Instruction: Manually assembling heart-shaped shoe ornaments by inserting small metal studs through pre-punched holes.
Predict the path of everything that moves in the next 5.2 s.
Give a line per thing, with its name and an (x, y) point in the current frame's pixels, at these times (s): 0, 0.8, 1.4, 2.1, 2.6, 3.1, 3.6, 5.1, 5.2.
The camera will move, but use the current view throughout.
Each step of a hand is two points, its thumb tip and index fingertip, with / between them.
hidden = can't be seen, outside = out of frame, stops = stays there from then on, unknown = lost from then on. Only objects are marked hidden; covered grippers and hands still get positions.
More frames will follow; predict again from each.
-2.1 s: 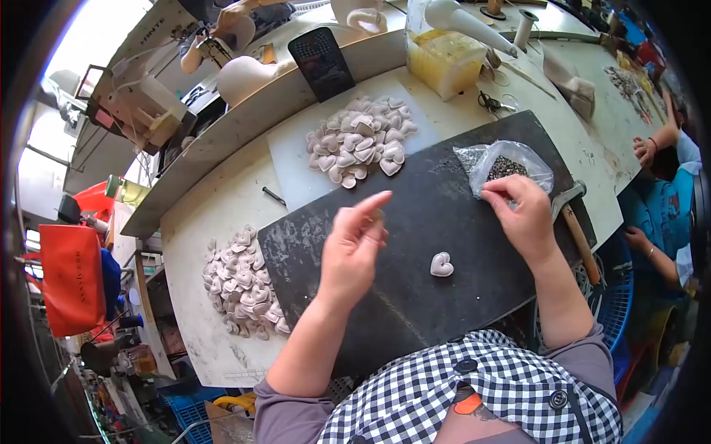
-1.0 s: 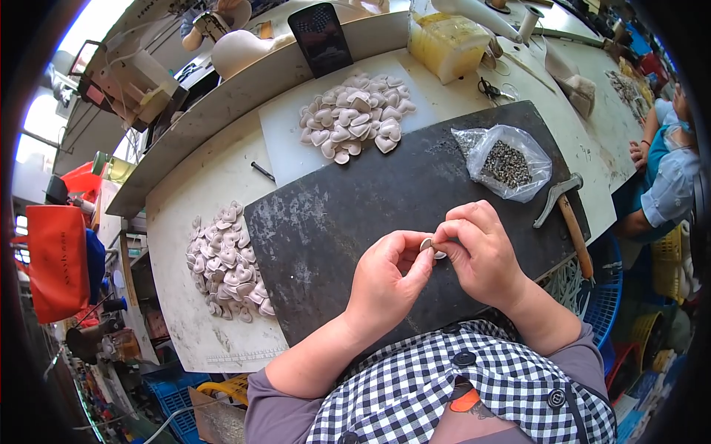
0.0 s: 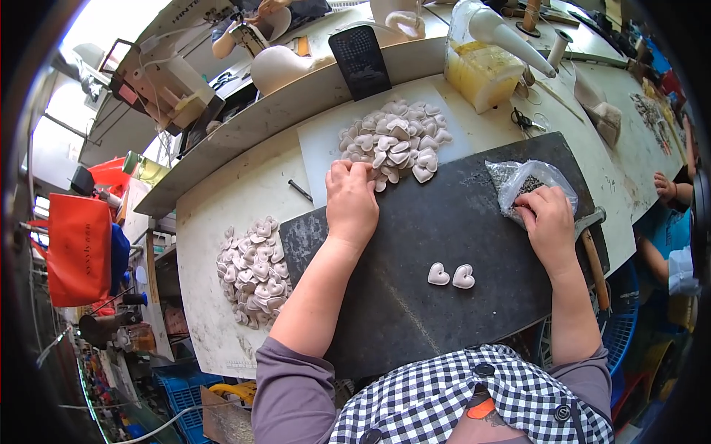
pale pink heart ornament: hidden (451, 238) (459, 253) (464, 272) (462, 263) (452, 283) (449, 272) (433, 266) (433, 266)
pale pink heart ornament: hidden hidden hidden hidden hidden hidden hidden (411, 205) (431, 222)
left hand: (370, 180)/(363, 166) (452, 244)/(449, 236) (464, 263)/(461, 250) (463, 281)/(462, 270) (461, 273)/(462, 263) (454, 288)/(452, 278) (449, 279)/(448, 264) (400, 196)/(404, 199) (418, 211)/(422, 211)
right hand: (523, 207)/(525, 205) (513, 221)/(513, 216) (473, 254)/(478, 248) (472, 275)/(479, 265) (471, 268)/(477, 264) (463, 286)/(469, 276) (463, 274)/(463, 266) (536, 200)/(536, 194) (534, 200)/(532, 194)

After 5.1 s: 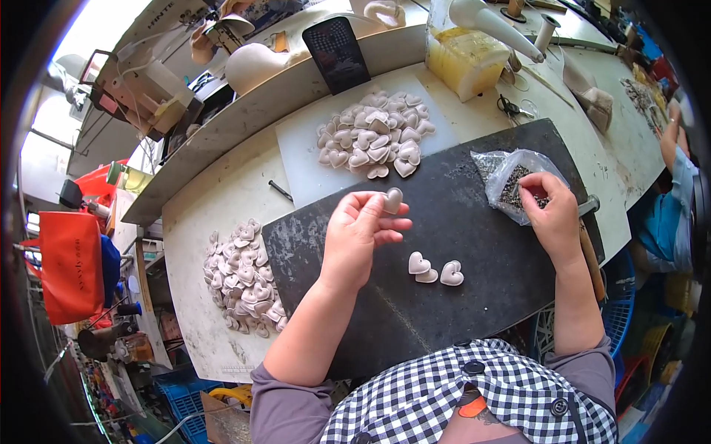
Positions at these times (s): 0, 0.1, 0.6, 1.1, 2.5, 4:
pale pink heart ornament: (392, 201) (413, 217) (440, 245) (445, 258) (460, 246) (460, 246)
left hand: (379, 193)/(384, 195) (398, 208)/(404, 207) (443, 257)/(441, 241) (444, 270)/(446, 255) (360, 193)/(354, 184) (456, 267)/(457, 245)
right hand: (525, 190)/(525, 183) (522, 189)/(520, 184) (458, 251)/(461, 243) (457, 262)/(463, 254) (509, 215)/(514, 205) (466, 266)/(471, 255)

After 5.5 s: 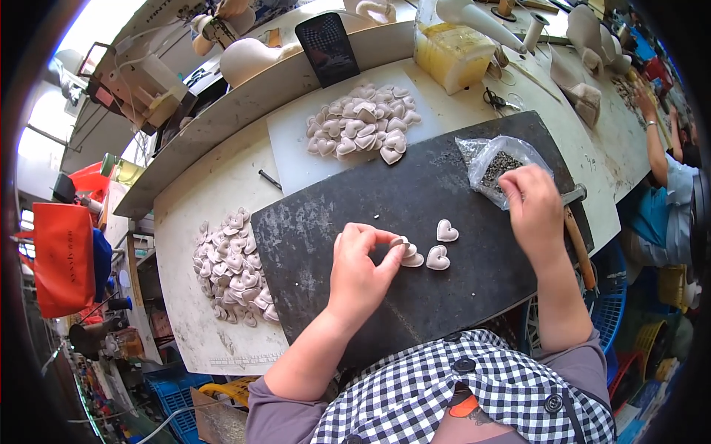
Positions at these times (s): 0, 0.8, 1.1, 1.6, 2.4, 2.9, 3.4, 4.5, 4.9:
pale pink heart ornament: hidden (412, 190) (439, 219) (444, 234) (406, 220) stops
pale pink heart ornament: (391, 154) (391, 154) (391, 154) (391, 154) (391, 154) (415, 180) (439, 217) (444, 248) (433, 241)
left hand: (405, 251)/(397, 240) (419, 193)/(411, 183) (442, 227)/(440, 215) (448, 244)/(446, 231) (422, 190)/(413, 176) (416, 181)/(415, 172) (437, 222)/(437, 212) (449, 252)/(444, 243) (400, 175)/(400, 162)
right hand: (500, 189)/(503, 186) (507, 172)/(508, 165) (461, 224)/(464, 215) (460, 233)/(463, 227) (496, 185)/(502, 180) (504, 183)/(508, 176) (471, 214)/(473, 204) (453, 251)/(461, 231) (485, 199)/(490, 194)

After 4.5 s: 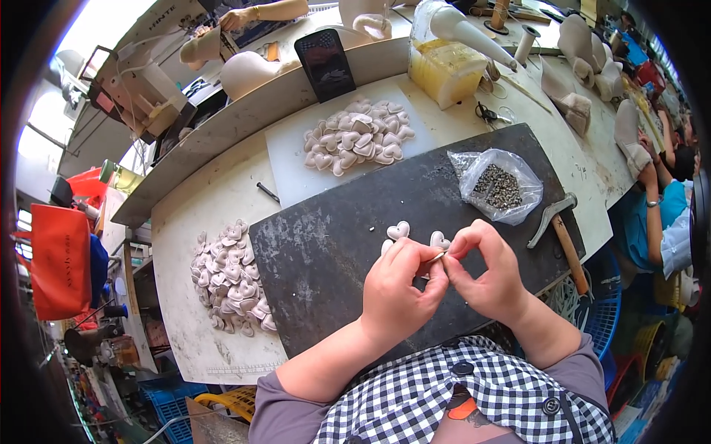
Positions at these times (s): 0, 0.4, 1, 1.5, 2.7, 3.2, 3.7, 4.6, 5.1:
pale pink heart ornament: (438, 258) (426, 248) stops
pale pink heart ornament: hidden hidden (396, 167) (404, 231) (435, 259) (426, 249) (426, 257) stops
pale pink heart ornament: hidden hidden hidden hidden hidden hidden (323, 167) (427, 237) (427, 244)
left hand: (443, 261)/(438, 253) (395, 188)/(396, 175) (398, 172)/(399, 167) (407, 236)/(405, 222) (436, 263)/(434, 258) (421, 251)/(415, 233) (325, 171)/(320, 161) (430, 247)/(428, 234) (429, 251)/(430, 244)
right hand: (447, 260)/(454, 241) (477, 210)/(483, 205) (477, 194)/(480, 189) (492, 189)/(492, 184) (445, 260)/(448, 245) (438, 259)/(439, 246) (487, 192)/(491, 185) (442, 240)/(445, 233) (444, 245)/(443, 237)

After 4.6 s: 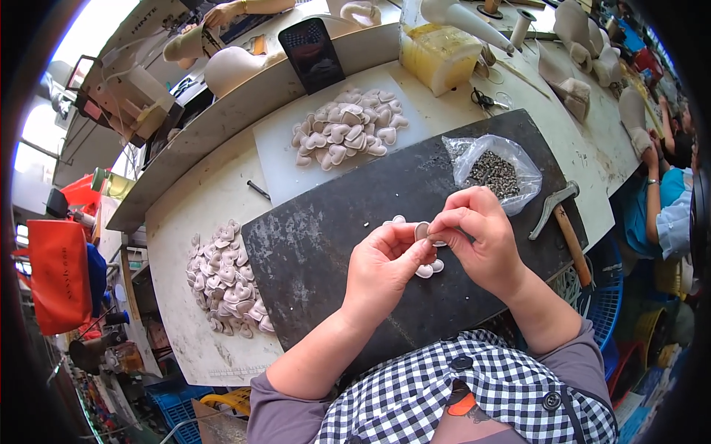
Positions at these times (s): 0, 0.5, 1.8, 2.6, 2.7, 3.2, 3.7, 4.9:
pale pink heart ornament: hidden hidden (388, 202) (428, 218) (426, 222) (431, 225) (418, 256) (395, 254)
left hand: (425, 241)/(423, 227) (424, 246)/(425, 238) (383, 207)/(388, 195) (430, 227)/(427, 216) (432, 231)/(428, 219) (436, 236)/(434, 225) (421, 261)/(418, 258) (356, 201)/(344, 204)
right hand: (438, 234)/(441, 227) (440, 239)/(438, 231) (485, 178)/(489, 175) (438, 222)/(442, 215) (439, 223)/(442, 216) (447, 226)/(449, 219) (432, 260)/(437, 242) (476, 173)/(481, 169)

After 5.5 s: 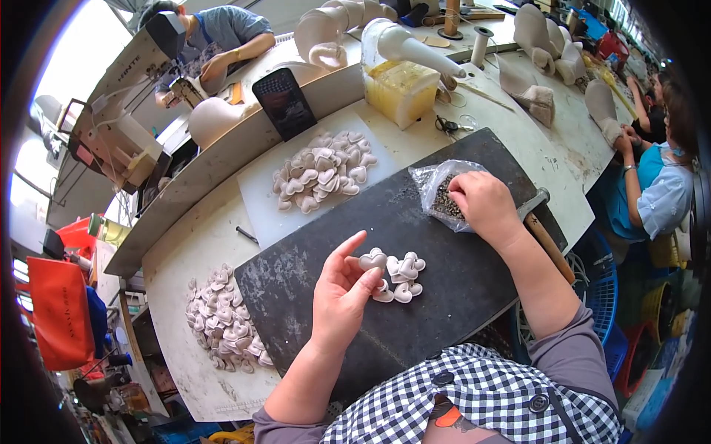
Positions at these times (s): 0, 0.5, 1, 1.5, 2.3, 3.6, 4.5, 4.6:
pale pink heart ornament: (372, 262) (393, 261) (398, 256) (400, 257) (406, 264) (378, 273) hidden hidden
pale pink heart ornament: hidden hidden hidden hidden hidden (313, 213) (385, 243) (389, 246)
left hand: (375, 268)/(368, 251) (391, 267)/(391, 252) (397, 263)/(394, 250) (399, 263)/(398, 255) (406, 271)/(405, 265) (319, 215)/(308, 218) (382, 249)/(382, 238) (389, 251)/(388, 243)
right hand: (450, 196)/(456, 193) (457, 195)/(456, 191) (462, 195)/(464, 191) (439, 226)/(437, 220) (418, 263)/(419, 257) (460, 194)/(460, 188) (455, 201)/(455, 194) (439, 221)/(437, 210)

